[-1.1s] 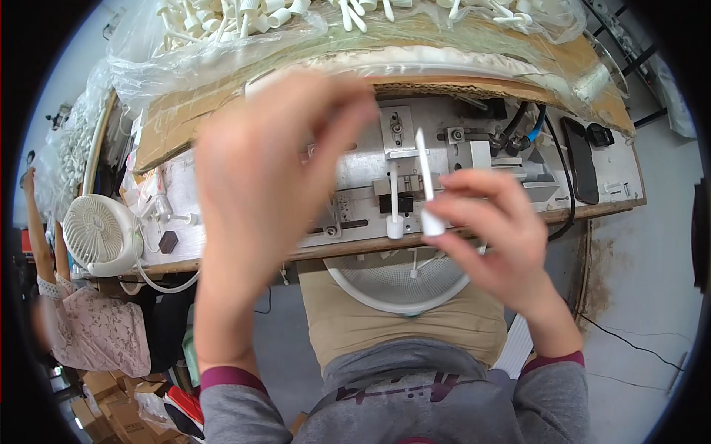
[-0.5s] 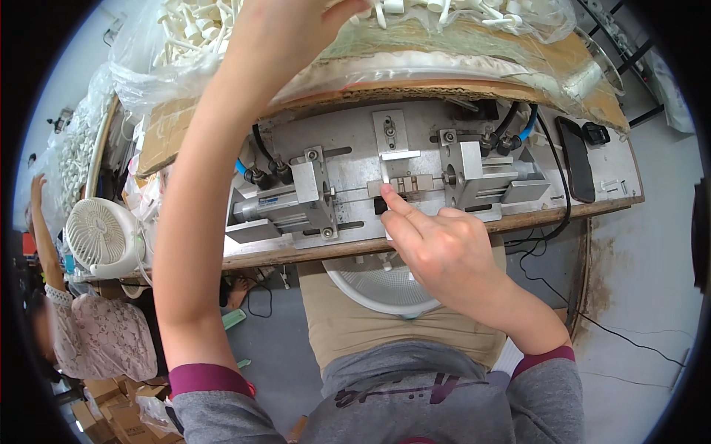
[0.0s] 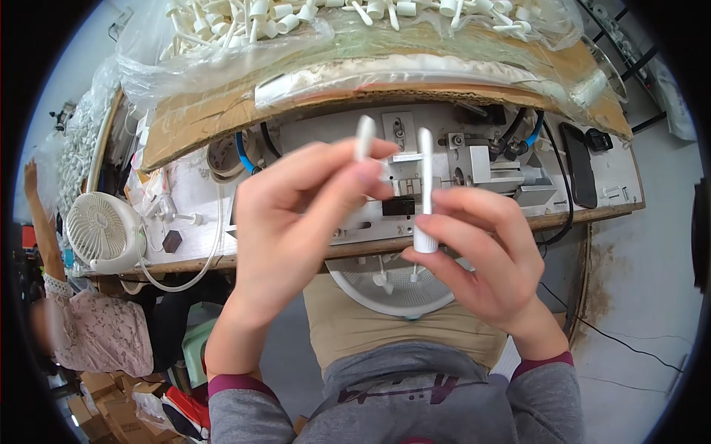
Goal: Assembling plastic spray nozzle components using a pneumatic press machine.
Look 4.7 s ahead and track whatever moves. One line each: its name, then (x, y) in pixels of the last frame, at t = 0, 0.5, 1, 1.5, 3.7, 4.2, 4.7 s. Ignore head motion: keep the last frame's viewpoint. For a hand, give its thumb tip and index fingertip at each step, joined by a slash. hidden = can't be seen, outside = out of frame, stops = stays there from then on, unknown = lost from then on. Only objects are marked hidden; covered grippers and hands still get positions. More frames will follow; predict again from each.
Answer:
white plastic nozzle with long stem: (425, 202) (387, 197) (381, 185) hidden hidden hidden hidden
white plastic nozzle with long stem: (364, 150) (339, 159) (389, 222) (384, 182) hidden hidden hidden
white plastic nozzle with long stem: hidden hidden hidden outside (357, 176) (357, 185) hidden
white plastic nozzle with long stem: hidden hidden hidden hidden hidden (237, 33) (361, 186)
left hand: (357, 158)/(374, 147) (340, 217)/(324, 131) (379, 259)/(385, 227) (388, 245)/(392, 217) (367, 1)/(366, 3) (245, 11)/outside (365, 241)/(365, 219)
right hand: (417, 247)/(423, 219) (398, 238)/(403, 234) outside outside (370, 238)/(369, 225) (363, 229)/(364, 209) (331, 36)/(342, 22)

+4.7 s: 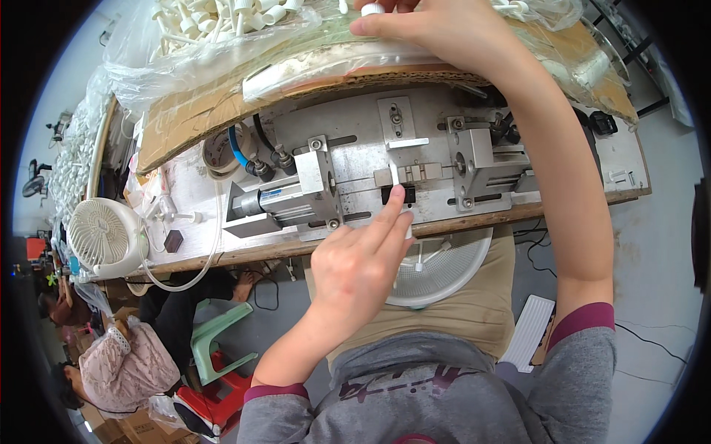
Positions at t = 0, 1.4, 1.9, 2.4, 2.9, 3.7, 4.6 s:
white plastic nozzle with long stem: (372, 11) (399, 197) (397, 192) hidden hidden hidden hidden
white plastic nozzle with long stem: hidden (362, 56) (381, 205) (385, 172) (386, 168) hidden hidden
white plastic nozzle with long stem: hidden hidden hidden (391, 26) (427, 135) (386, 168) hidden
white plastic nozzle with long stem: hidden hidden hidden hidden hidden (358, 239) (405, 331)
left hand: (401, 239)/(404, 218) (342, 111)/(358, 56) (380, 244)/(385, 214) (391, 234)/(396, 206) (391, 232)/(396, 206) (363, 281)/(359, 256) (393, 322)/(381, 329)
right hand: (368, 28)/(375, 12) (415, 222)/(415, 198) (402, 0)/outside (392, 41)/(397, 34) (432, 180)/(434, 148) (403, 229)/(399, 213) (415, 340)/(415, 321)

